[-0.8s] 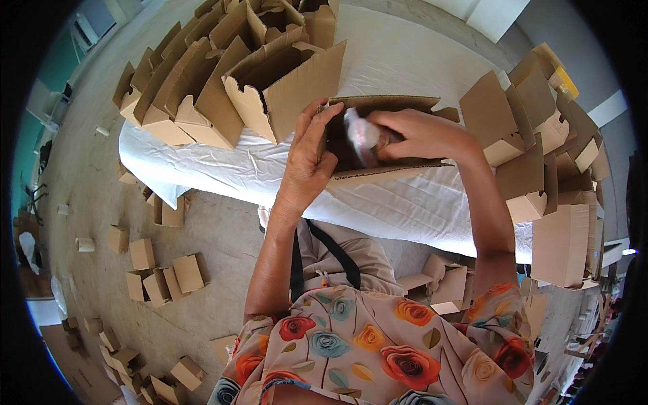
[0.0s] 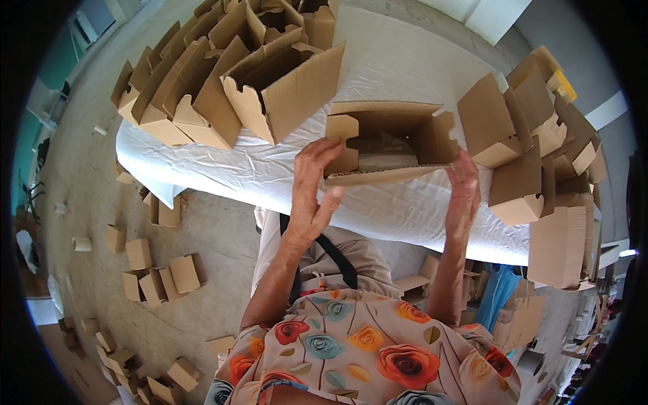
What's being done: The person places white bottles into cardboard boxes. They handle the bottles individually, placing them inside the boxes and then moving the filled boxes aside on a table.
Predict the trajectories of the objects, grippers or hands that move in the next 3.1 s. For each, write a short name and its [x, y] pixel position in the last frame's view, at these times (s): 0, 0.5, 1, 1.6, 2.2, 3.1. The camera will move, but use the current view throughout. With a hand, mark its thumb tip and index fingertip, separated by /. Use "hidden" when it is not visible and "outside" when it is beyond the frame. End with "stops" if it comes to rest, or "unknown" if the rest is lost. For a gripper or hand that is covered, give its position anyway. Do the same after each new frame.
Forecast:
brown cardboard box: [389, 145] [383, 142] [381, 142] [375, 151] [464, 114] [467, 79]
brown cardboard box: [283, 89] [283, 89] [283, 89] [283, 89] [283, 89] [319, 96]
left hand: [348, 187]/[339, 151] [349, 163]/[337, 140] [345, 160]/[328, 131] [329, 150]/[318, 123] [297, 140]/[289, 111] [315, 131]/[315, 123]
right hand: [477, 179]/[463, 150] [435, 152]/[442, 133] [425, 138]/[436, 113] [413, 185]/[429, 144] [464, 144]/[493, 137] [463, 96]/[485, 84]

